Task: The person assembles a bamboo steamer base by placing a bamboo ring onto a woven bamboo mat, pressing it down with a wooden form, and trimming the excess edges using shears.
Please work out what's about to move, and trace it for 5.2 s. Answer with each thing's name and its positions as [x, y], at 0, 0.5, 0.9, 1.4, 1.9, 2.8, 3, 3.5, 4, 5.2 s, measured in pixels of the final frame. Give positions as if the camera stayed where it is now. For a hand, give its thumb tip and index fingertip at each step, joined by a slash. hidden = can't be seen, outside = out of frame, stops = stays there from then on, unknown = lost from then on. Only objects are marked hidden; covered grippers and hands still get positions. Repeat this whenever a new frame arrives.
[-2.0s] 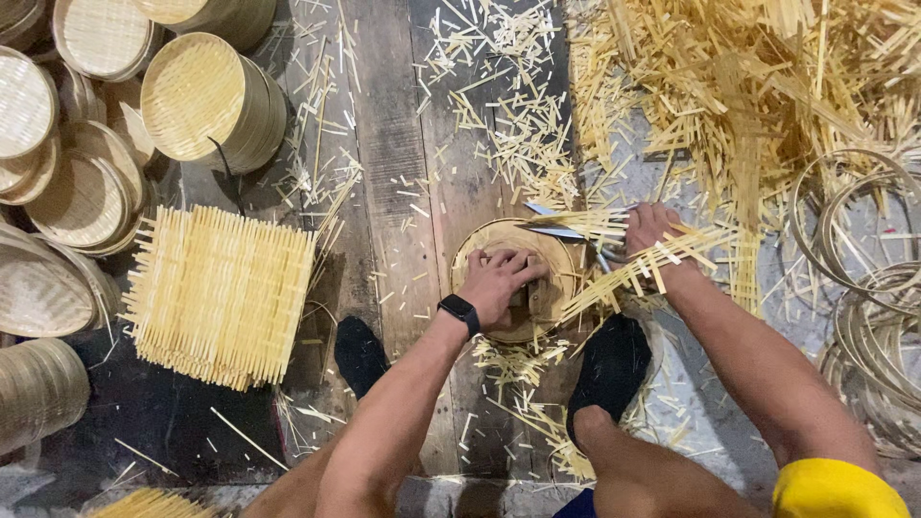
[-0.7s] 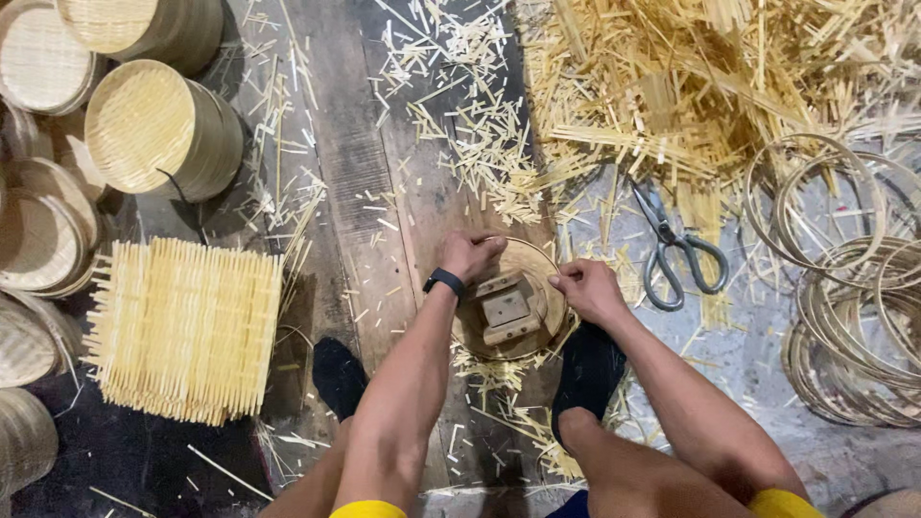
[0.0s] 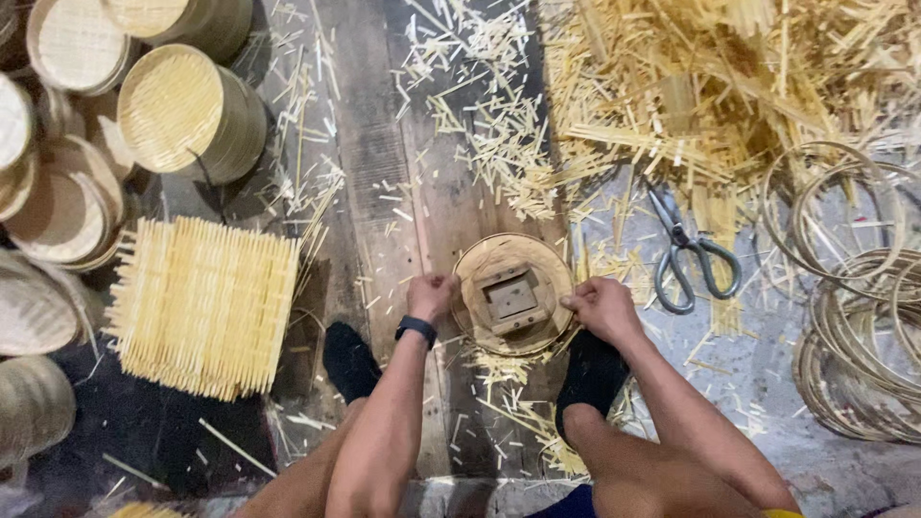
round wooden form with handle: [511, 295] [514, 287] [507, 259] [530, 270] [533, 270] [590, 282] [603, 285] [501, 279] [491, 278] hidden
round woven bamboo tray: [511, 295] [515, 290] [507, 261] [512, 258] [521, 253] [465, 303] [425, 182] outside stops
woven bamboo mat: [206, 305] [206, 305] [206, 305] [206, 305] [206, 305] [206, 305] [206, 305] [206, 305] [201, 308] [496, 267]
left hand: [457, 269]/[453, 275] [459, 291]/[458, 289] [487, 308]/[491, 309] [492, 305]/[472, 274] [506, 283]/[487, 246] [427, 317]/[428, 308] [397, 245]/[404, 239] [447, 272]/[447, 261] [283, 315]/[264, 297] [436, 282]/[428, 284]
right hand: [567, 297]/[581, 297] [571, 301]/[572, 299] [551, 298]/[553, 305] [546, 288]/[545, 262] [536, 286]/[532, 262] [611, 297]/[590, 278] [622, 303]/[601, 283] [549, 280]/[534, 272] [554, 292]/[546, 298] [553, 272]/[562, 256]

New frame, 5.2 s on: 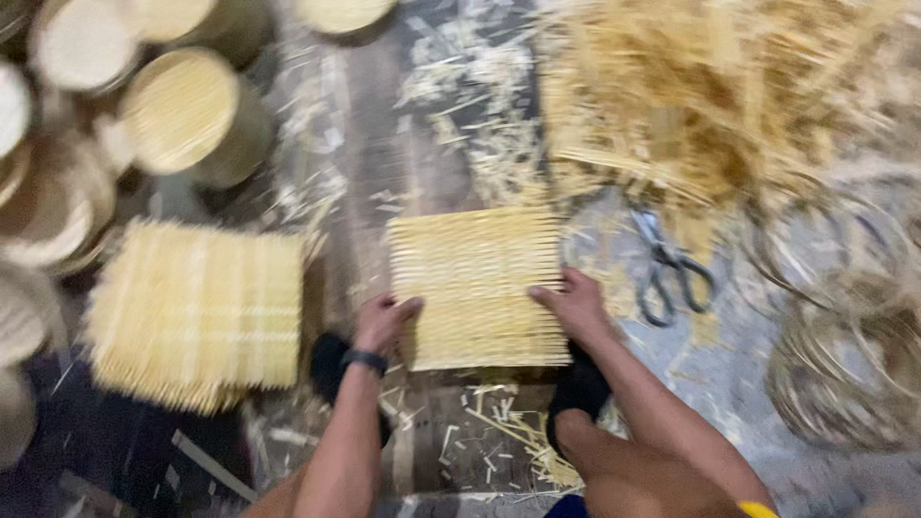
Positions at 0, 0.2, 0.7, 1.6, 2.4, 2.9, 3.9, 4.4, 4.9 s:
thin bamboo ring: hidden hidden [706, 247] [507, 477] [466, 351] [465, 305] [476, 279] [477, 278] [490, 274]
left hand: [417, 302]/[409, 304] [427, 298]/[417, 295] [419, 248]/[422, 246] [373, 317]/[405, 377] [369, 262]/[377, 296] [348, 267]/[366, 288] [412, 282]/[406, 266] [415, 284]/[408, 279] [414, 290]/[413, 285]
right hand: [533, 291]/[541, 276] [652, 254]/[680, 244] [741, 349]/[714, 338] [415, 380]/[433, 370] [552, 255]/[551, 300] [565, 248]/[532, 275] [537, 275]/[548, 260] [542, 267]/[550, 259] [554, 258]/[563, 253]

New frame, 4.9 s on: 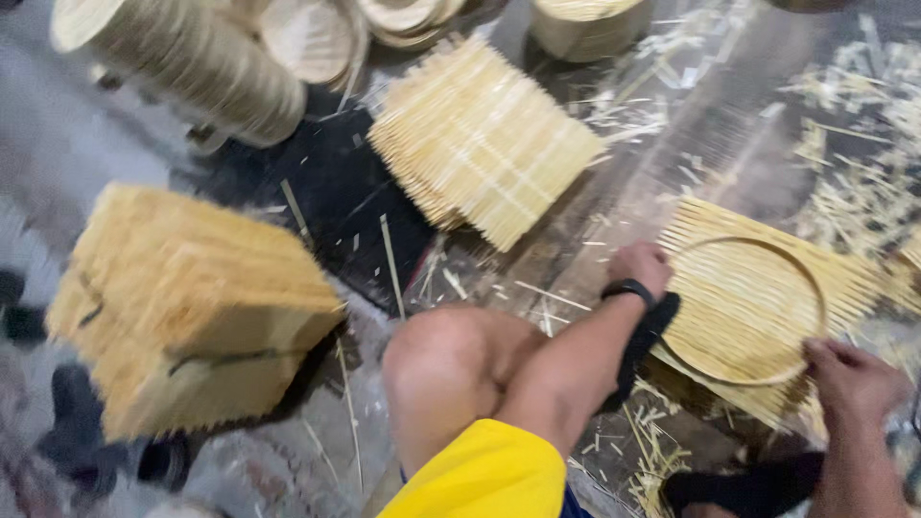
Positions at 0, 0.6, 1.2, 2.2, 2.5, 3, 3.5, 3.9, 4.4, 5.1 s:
metal shears: outside outside outside outside outside outside [919, 471] [920, 509] [888, 392] [908, 401]
round wooden form with handle: hidden hidden hidden hidden hidden [782, 322] [767, 340] [789, 345] [813, 352] [832, 356]
woven bamboo mat: [748, 308] [749, 313] [756, 318] [704, 349] [705, 341] [800, 337] [801, 356] [828, 354] [860, 365] [886, 369]
thin bamboo ring: [740, 309] [736, 327] [731, 328] [706, 354] [706, 345] hidden hidden hidden hidden hidden
left hand: [665, 267]/[664, 262] [665, 283]/[661, 277] [751, 274]/[749, 268] [742, 281]/[715, 283] [751, 276]/[736, 272] [749, 365]/[782, 333] [794, 379]/[744, 295] [796, 392]/[805, 326] [828, 398]/[839, 310] [851, 397]/[859, 316]
right hand: [810, 345]/[820, 348] [788, 349]/[825, 344] [656, 368]/[687, 315] [758, 297]/[765, 303] [768, 291]/[770, 324] outside [867, 479]/outside [866, 504]/outside [884, 422]/[905, 428] [882, 421]/[920, 436]

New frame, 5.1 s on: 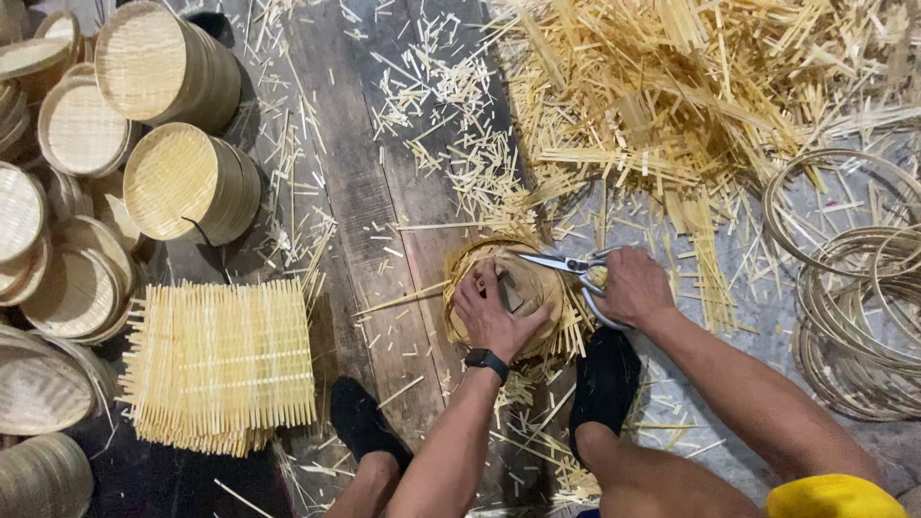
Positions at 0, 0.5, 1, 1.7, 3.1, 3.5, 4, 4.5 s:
metal shears: [578, 269] [578, 252] [585, 251] [569, 252] [571, 257] [566, 252] [561, 251] [577, 246]
left hand: [544, 305]/[490, 259] [540, 319]/[515, 259] [532, 287]/[476, 263] [537, 305]/[504, 268] [533, 325]/[504, 256] [532, 285]/[477, 260] [535, 311]/[507, 265] [521, 336]/[522, 284]
right hand: [586, 290]/[622, 269] [608, 260]/[616, 253] [600, 268]/[621, 255] [588, 262]/[608, 253] [601, 258]/[613, 251] [587, 269]/[613, 252] [592, 264]/[610, 254] [595, 265]/[618, 268]

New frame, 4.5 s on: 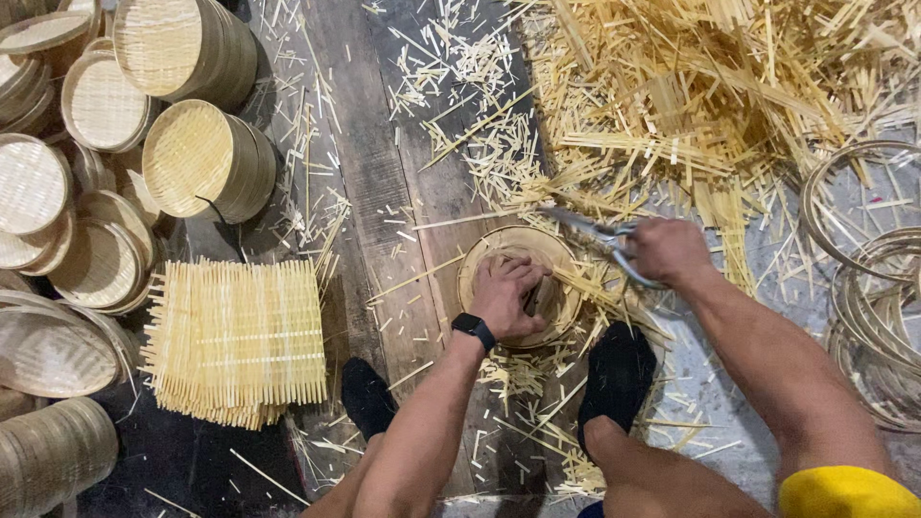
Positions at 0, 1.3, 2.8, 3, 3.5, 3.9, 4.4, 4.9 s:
metal shears: [604, 233] [700, 238] stops
round wooden form with handle: [520, 283] [535, 300] [558, 291] [562, 289] [621, 298] [567, 304] [512, 295] [506, 282]
woven bamboo mat: [520, 283] [533, 300] [546, 272] [558, 269] [495, 323] [341, 32] [322, 18] [322, 18]
woven bamboo mat: [239, 337] [239, 337] [239, 337] [239, 337] [239, 337] [239, 337] [239, 337] [354, 301]
left hand: [541, 324]/[545, 271] [511, 228]/[508, 227] [523, 308]/[519, 283] [518, 288]/[524, 266] [451, 336]/[450, 316] [516, 284]/[521, 295] [374, 317]/[336, 303] [398, 336]/[395, 310]
right hand: [623, 254]/[647, 258] [587, 283]/[596, 291] [575, 293]/[562, 277] [576, 296]/[563, 288] [663, 295]/[637, 276] [614, 299]/[584, 284] [558, 311]/[551, 305] [602, 273]/[585, 275]

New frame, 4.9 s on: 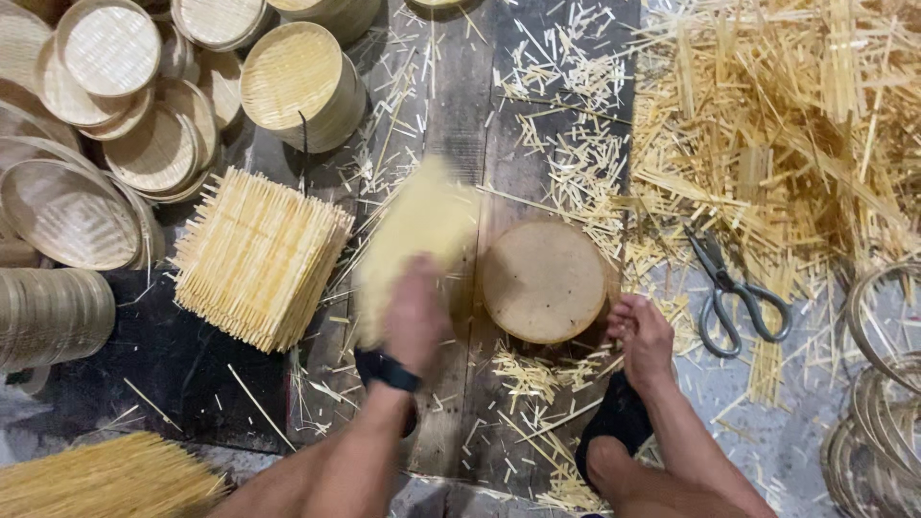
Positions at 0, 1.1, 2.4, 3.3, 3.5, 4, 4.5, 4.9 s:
woven bamboo mat: [413, 248] [546, 273] stops
thin bamboo ring: hidden outside [594, 347] [530, 298] [533, 288] [545, 329] [537, 290] [547, 286]
left hand: [430, 298]/[436, 273] [484, 275]/[471, 267] [539, 246]/[552, 246] [445, 259]/[467, 254] [433, 250]/[456, 256] [481, 252]/[465, 279] [477, 276]/[471, 253] [482, 276]/[471, 261]
right hand: [642, 297]/[620, 296] [856, 346]/[881, 345] [673, 377]/[678, 325] [627, 249]/[606, 260] [659, 253]/[628, 296] [623, 258]/[653, 302] [603, 284]/[613, 277] [613, 289]/[622, 281]

